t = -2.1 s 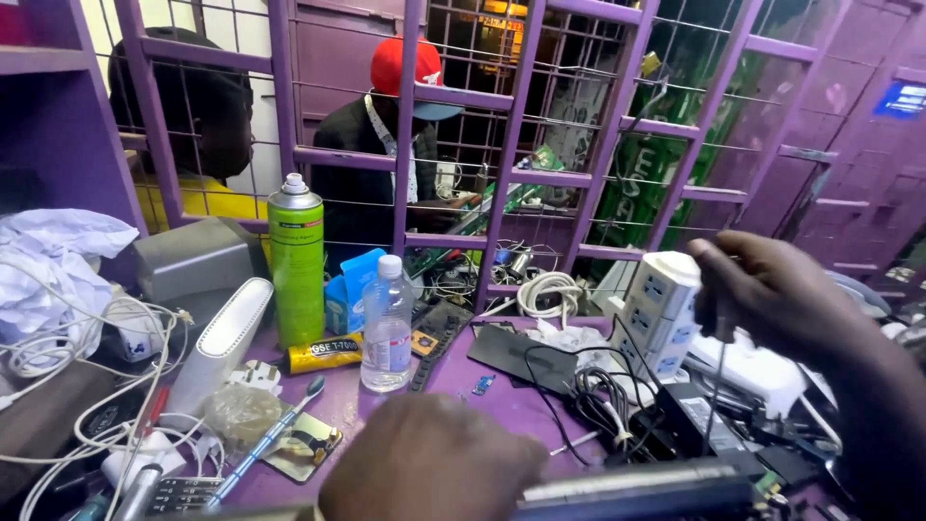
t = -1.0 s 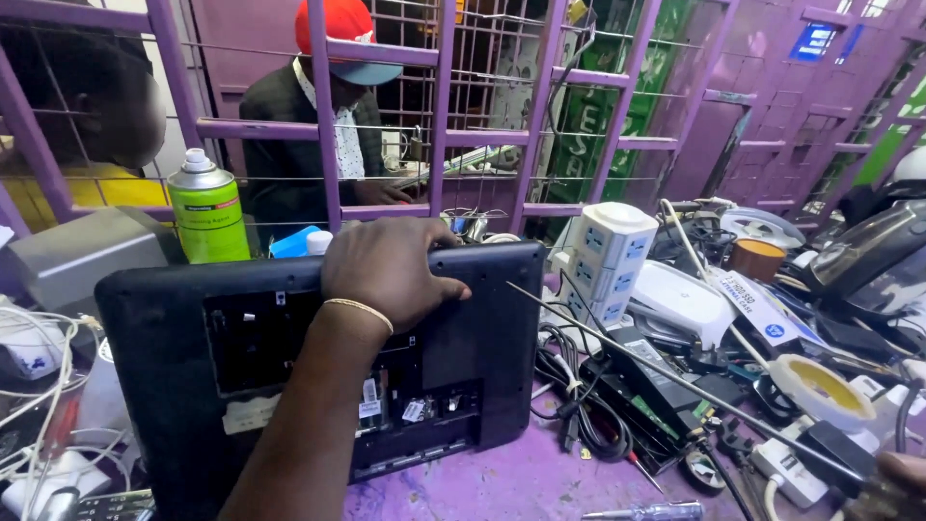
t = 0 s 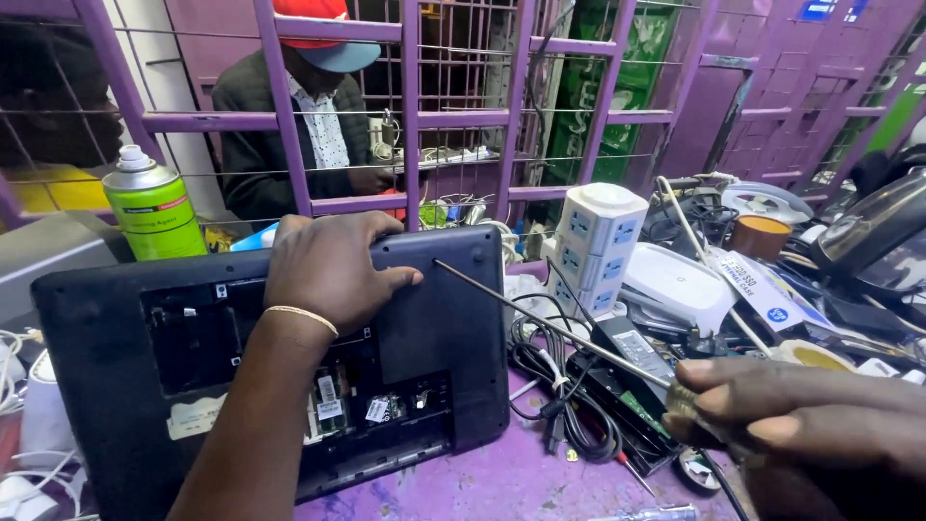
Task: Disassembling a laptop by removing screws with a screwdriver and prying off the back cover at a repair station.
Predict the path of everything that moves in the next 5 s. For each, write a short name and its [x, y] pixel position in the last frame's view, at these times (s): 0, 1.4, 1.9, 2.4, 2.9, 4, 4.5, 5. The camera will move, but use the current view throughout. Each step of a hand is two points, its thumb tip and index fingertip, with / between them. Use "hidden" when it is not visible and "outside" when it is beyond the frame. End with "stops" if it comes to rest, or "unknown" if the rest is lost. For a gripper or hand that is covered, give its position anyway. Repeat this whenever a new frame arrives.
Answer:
long screwdriver with clear handle: [644, 375] [631, 375] [644, 385] [643, 381] [629, 386] [641, 387] [686, 386] [701, 379]
left hand: [422, 272]/[402, 235] [425, 276]/[402, 234] [427, 279]/[404, 236] [428, 277]/[405, 234] [426, 280]/[403, 238] [437, 278]/[440, 237] [438, 276]/[435, 255] [440, 283]/[437, 248]
right hand: [751, 444]/[767, 424] [699, 468]/[695, 408] [694, 483]/[735, 418] [705, 472]/[751, 407] [711, 446]/[753, 405] [704, 448]/[754, 398] [766, 455]/[801, 401] [793, 447]/[822, 388]

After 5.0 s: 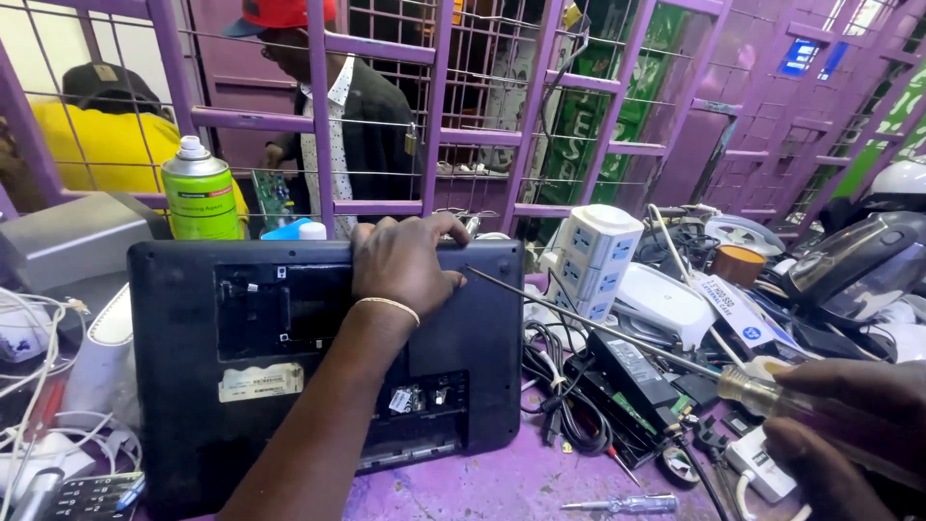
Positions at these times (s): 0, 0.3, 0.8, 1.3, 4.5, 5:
long screwdriver with clear handle: [694, 368] [723, 370] [716, 385] [679, 372] [523, 323] [543, 299]
right hand: [768, 421]/[791, 376] [800, 428]/[822, 386] [781, 442]/[818, 397] [771, 419]/[759, 371] [445, 283]/[449, 288] [431, 285]/[438, 291]

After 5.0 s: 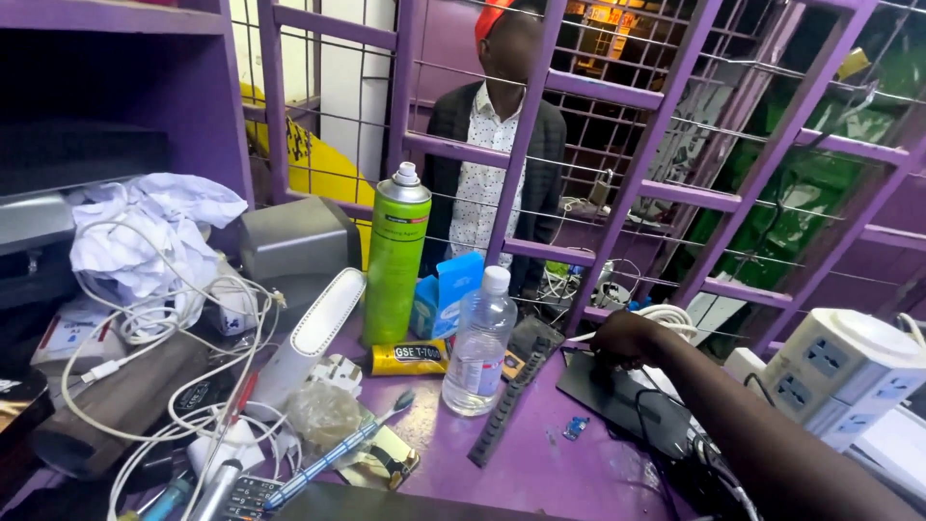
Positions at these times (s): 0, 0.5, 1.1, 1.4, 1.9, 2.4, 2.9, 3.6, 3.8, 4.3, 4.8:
black HP laptop: hidden outside [518, 445] [513, 427] [512, 416] [509, 409] [493, 405] stops
long screwdriver with clear handle: [777, 429] [873, 412] outside outside outside outside outside outside outside outside outside
right hand: [593, 351]/[599, 360] [861, 278]/[804, 261] outside outside outside outside outside outside outside outside outside

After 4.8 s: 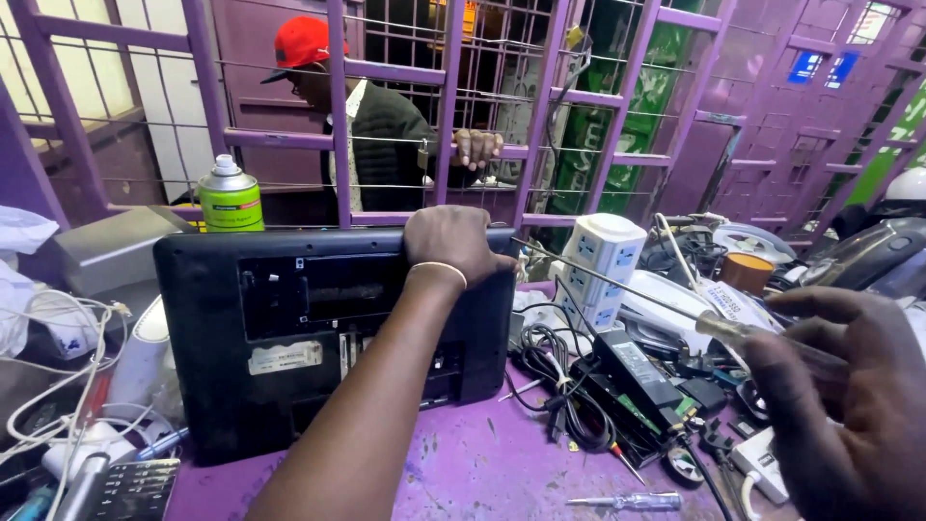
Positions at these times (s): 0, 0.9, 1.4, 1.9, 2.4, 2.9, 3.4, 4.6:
black HP laptop: [337, 340] [336, 341] [335, 339] [333, 339] [336, 340] [334, 340] [337, 343] [377, 489]
long screwdriver with clear handle: [687, 317] [689, 330] [696, 340] [710, 353] [707, 350] [722, 350] hidden hidden
left hand: [521, 266]/[480, 248] [521, 266]/[481, 250] [527, 269]/[481, 251] [526, 268]/[481, 249] [526, 269]/[481, 251] [526, 269]/[482, 250] [527, 276]/[485, 249] outside/[574, 469]
right hand: [766, 343]/[758, 321] [748, 379]/[790, 331] [751, 385]/[745, 347] [783, 405]/[780, 368] [776, 400]/[772, 367] [795, 409]/[797, 370] unknown

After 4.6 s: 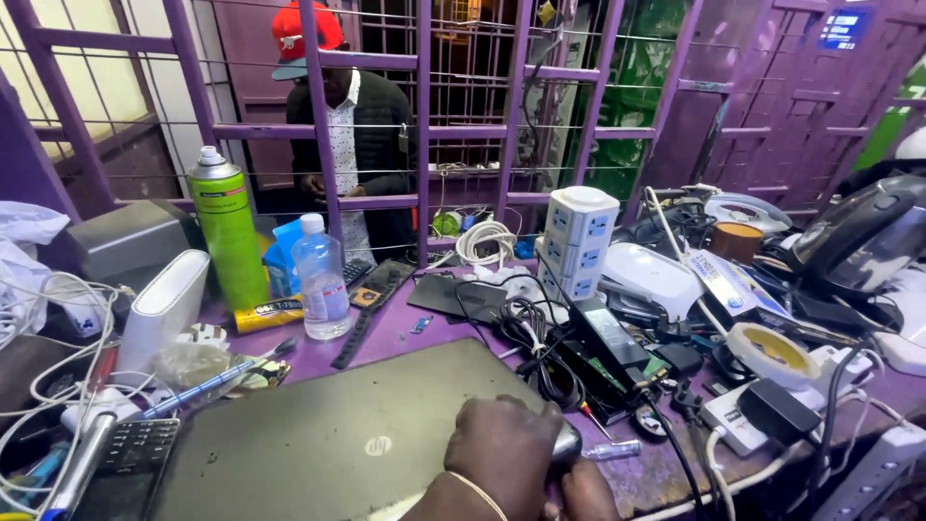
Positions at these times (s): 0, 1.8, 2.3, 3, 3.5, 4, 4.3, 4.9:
black HP laptop: [362, 441] hidden hidden [302, 362] [324, 315] [324, 311] [325, 302] [331, 317]
long screwdriver with clear handle: hidden [472, 304] [468, 301] [557, 374] [547, 352] [529, 350] [521, 349] [519, 355]
right hand: [568, 477]/[554, 466] [433, 249]/[430, 253] [426, 248]/[415, 246] [505, 276]/[491, 283] [502, 268]/[491, 271] [481, 274]/[469, 263] [475, 265]/[466, 284] [476, 264]/[464, 295]

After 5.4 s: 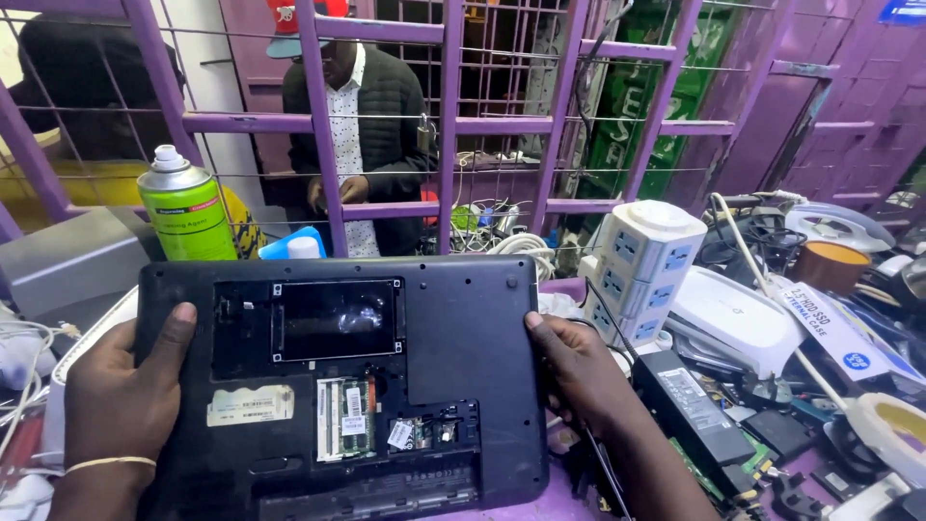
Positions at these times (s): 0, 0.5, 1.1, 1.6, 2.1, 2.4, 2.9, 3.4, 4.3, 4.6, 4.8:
long screwdriver with clear handle: [602, 456] [599, 455] [718, 412] [755, 494] outside outside outside outside [704, 513] [700, 506] [707, 497]
left hand: [186, 309]/[190, 327] [185, 306]/[187, 328] [210, 303]/[190, 327] [206, 310]/[184, 324] [204, 310]/[184, 330] [203, 313]/[183, 333] [206, 313]/[185, 343] [210, 315]/[185, 347] stops
right hand: [531, 317]/[523, 358] [529, 317]/[524, 359] [682, 294]/[657, 273] unknown

